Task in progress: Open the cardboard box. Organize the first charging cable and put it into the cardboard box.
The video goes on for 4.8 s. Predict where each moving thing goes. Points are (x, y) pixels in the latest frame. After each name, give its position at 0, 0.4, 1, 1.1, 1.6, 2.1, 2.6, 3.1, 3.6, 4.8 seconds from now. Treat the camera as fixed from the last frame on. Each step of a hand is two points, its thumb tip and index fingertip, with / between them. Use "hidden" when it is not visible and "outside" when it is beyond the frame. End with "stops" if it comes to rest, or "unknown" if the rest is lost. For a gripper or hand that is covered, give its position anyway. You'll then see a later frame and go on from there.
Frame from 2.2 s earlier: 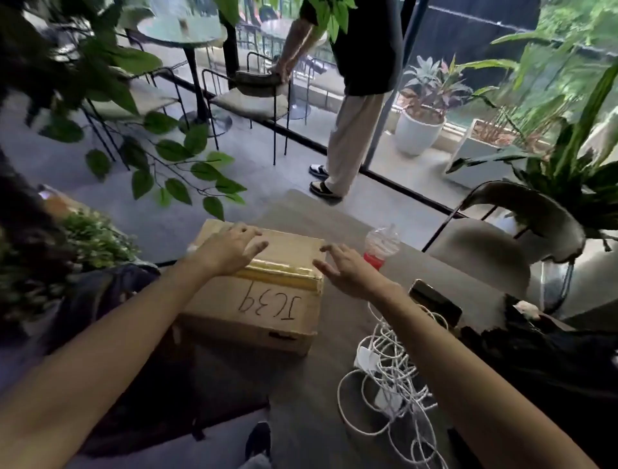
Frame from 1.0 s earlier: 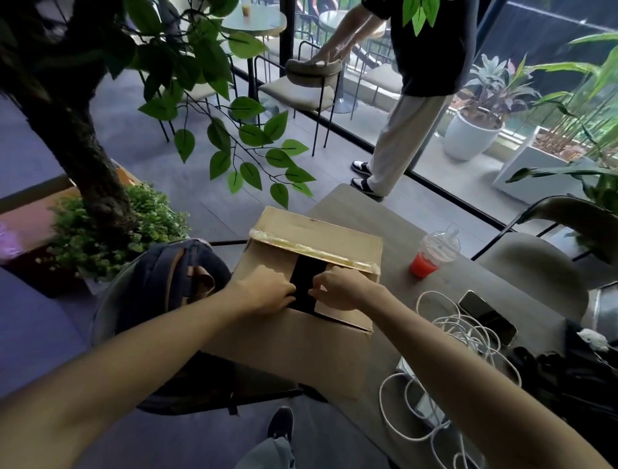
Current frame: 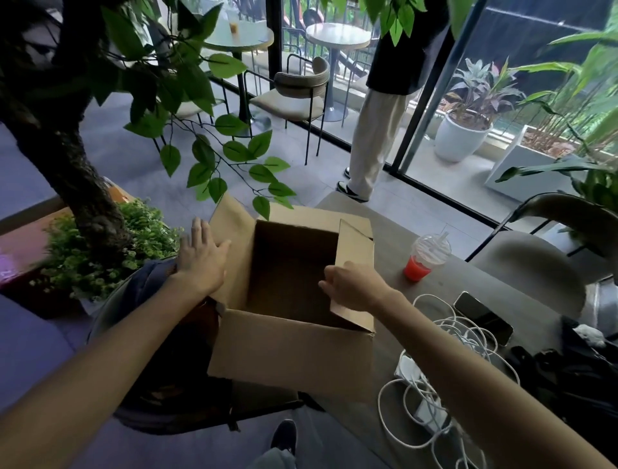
white charging cable with large power adapter: (431, 414) (431, 414) (431, 414) (431, 414) (433, 407) (429, 414) (445, 411) (451, 405) (472, 357) (555, 306)
tangle of white cables with small adapters: (446, 350) (446, 350) (446, 350) (446, 350) (446, 350) (446, 350) (446, 350) (446, 350) (537, 381) (549, 395)
left hand: (223, 264)/(226, 239) (244, 277)/(231, 256) (313, 300)/(310, 281) (334, 305)/(331, 286) (434, 388)/(433, 384) (443, 419)/(432, 417) (457, 429)/(439, 396) (474, 426)/(450, 403) (494, 379)/(499, 370) (611, 351)/(615, 313)
right hand: (319, 279)/(331, 285) (406, 267)/(405, 256) (380, 300)/(385, 298) (390, 297)/(394, 293) (449, 371)/(447, 371) (453, 410)/(454, 394) (491, 387)/(484, 378) (506, 393)/(492, 387) (532, 362)/(511, 351) (609, 304)/(594, 305)

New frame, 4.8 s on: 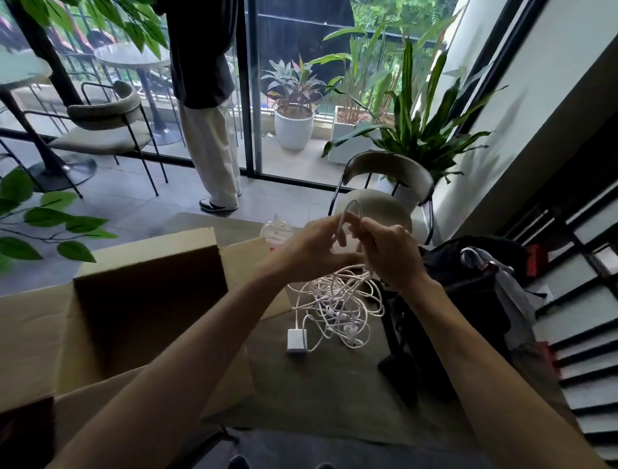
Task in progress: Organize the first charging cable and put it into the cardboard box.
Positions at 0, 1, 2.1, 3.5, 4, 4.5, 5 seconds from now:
white charging cable with large power adapter: (345, 240) (341, 237) (334, 177) (323, 209) (348, 196) (329, 206) (330, 251)
left hand: (363, 256)/(358, 229) (361, 237)/(366, 240) (357, 116)/(358, 129) (341, 169)/(345, 176) (382, 210)/(375, 180) (348, 162)/(344, 150) (358, 223)/(365, 230)
right hand: (356, 224)/(356, 229) (372, 192)/(358, 198) (358, 225)/(349, 230) (365, 219)/(357, 215) (384, 150)/(388, 151) (343, 262)/(336, 270) (383, 162)/(362, 182)

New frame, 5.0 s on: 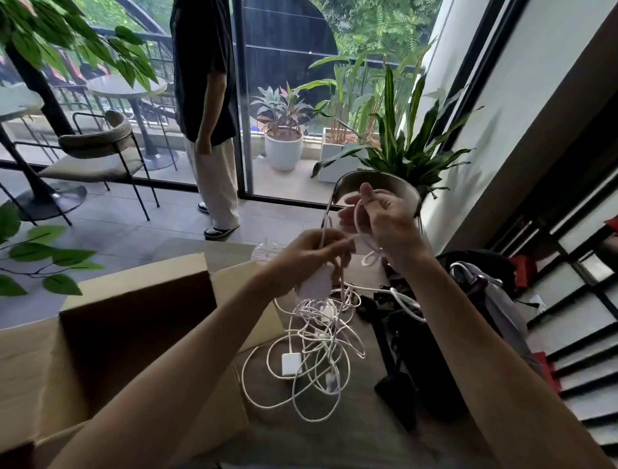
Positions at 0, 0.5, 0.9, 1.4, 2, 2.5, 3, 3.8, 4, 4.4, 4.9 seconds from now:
white charging cable with large power adapter: (319, 276) (317, 225) (316, 293) (316, 253) (313, 280) (310, 251) (304, 249) (282, 278) (291, 291) (295, 311) (292, 247)
tangle of white cables with small adapters: (314, 346) (314, 346) (314, 346) (327, 317) (323, 320) (316, 315) (320, 318) (303, 342) stops
left hand: (345, 246)/(352, 253) (328, 177)/(337, 180) (353, 273)/(347, 270) (337, 209)/(345, 224) (347, 265)/(345, 256) (323, 226)/(336, 224) (325, 219)/(334, 222) (307, 248)/(301, 237) (320, 262)/(317, 248) (333, 299)/(335, 298) (303, 205)/(310, 207)
right hand: (366, 187)/(347, 206) (339, 238)/(330, 248) (364, 183)/(352, 191) (369, 211)/(365, 220) (363, 205)/(365, 205) (334, 252)/(331, 245) (350, 267)/(338, 266) (324, 242)/(319, 243) (318, 230)/(312, 227) (334, 218)/(331, 212) (305, 283)/(300, 286)

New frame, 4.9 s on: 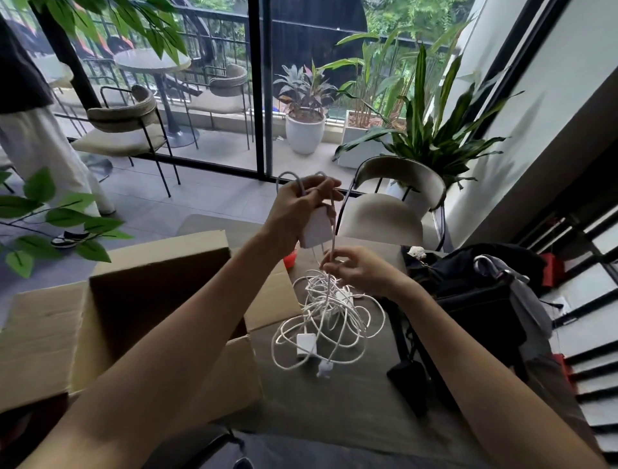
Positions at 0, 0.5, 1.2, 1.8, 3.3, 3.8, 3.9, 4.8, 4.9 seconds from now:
white charging cable with large power adapter: (317, 227) (311, 285) (303, 226) (317, 214) (289, 153) (274, 233) (263, 240) (272, 253) (270, 249)
left hand: (331, 184)/(338, 186) (341, 256)/(346, 265) (323, 185)/(331, 190) (338, 168)/(344, 170) (286, 50)/(320, 92) (329, 203)/(309, 227) (319, 220)/(295, 233) (327, 220)/(305, 244) (321, 218)/(305, 240)
right hand: (327, 264)/(322, 267) (367, 195)/(357, 200) (367, 240)/(360, 250) (338, 229)/(328, 232) (316, 178)/(307, 199) (311, 205)/(308, 199) (312, 213)/(310, 202) (317, 173)/(316, 188) (312, 187)/(301, 198)

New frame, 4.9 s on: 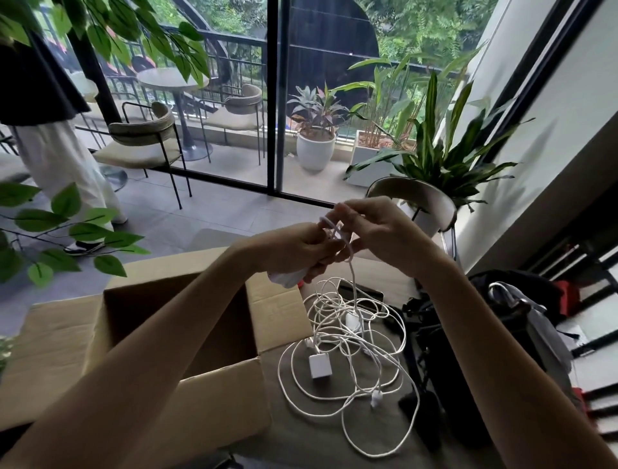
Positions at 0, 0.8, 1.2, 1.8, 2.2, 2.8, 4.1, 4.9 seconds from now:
white charging cable with large power adapter: (290, 274) (317, 246) (328, 222) (361, 200) (332, 220) (279, 243) (221, 304) (222, 265)
left hand: (342, 244)/(324, 265) (319, 221)/(326, 232) (310, 201)/(317, 200) (316, 258)/(340, 242) (352, 196)/(357, 182) (294, 216)/(304, 198) (248, 260)/(255, 281) (244, 269)/(248, 268)
right hand: (335, 214)/(324, 224) (340, 229)/(336, 230) (362, 197)/(357, 209) (396, 166)/(386, 175) (368, 175)/(359, 186) (305, 248)/(301, 267) (267, 246)/(266, 250) (289, 239)/(300, 262)

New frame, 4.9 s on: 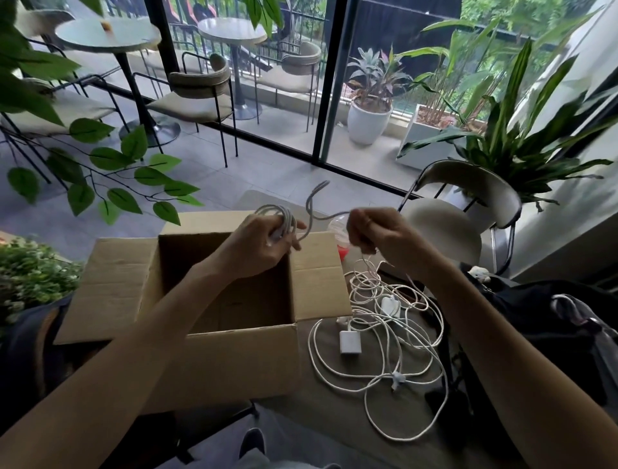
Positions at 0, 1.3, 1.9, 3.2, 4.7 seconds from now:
white charging cable with large power adapter: (277, 228) (268, 230) (309, 265) stops
left hand: (297, 236)/(301, 236) (285, 184)/(290, 192) (340, 221)/(345, 255) (336, 214)/(335, 255) (335, 256)/(334, 264)
right hand: (352, 213)/(360, 239) (348, 234)/(365, 274) (342, 226)/(347, 227) (337, 231)/(341, 242) (377, 229)/(375, 233)

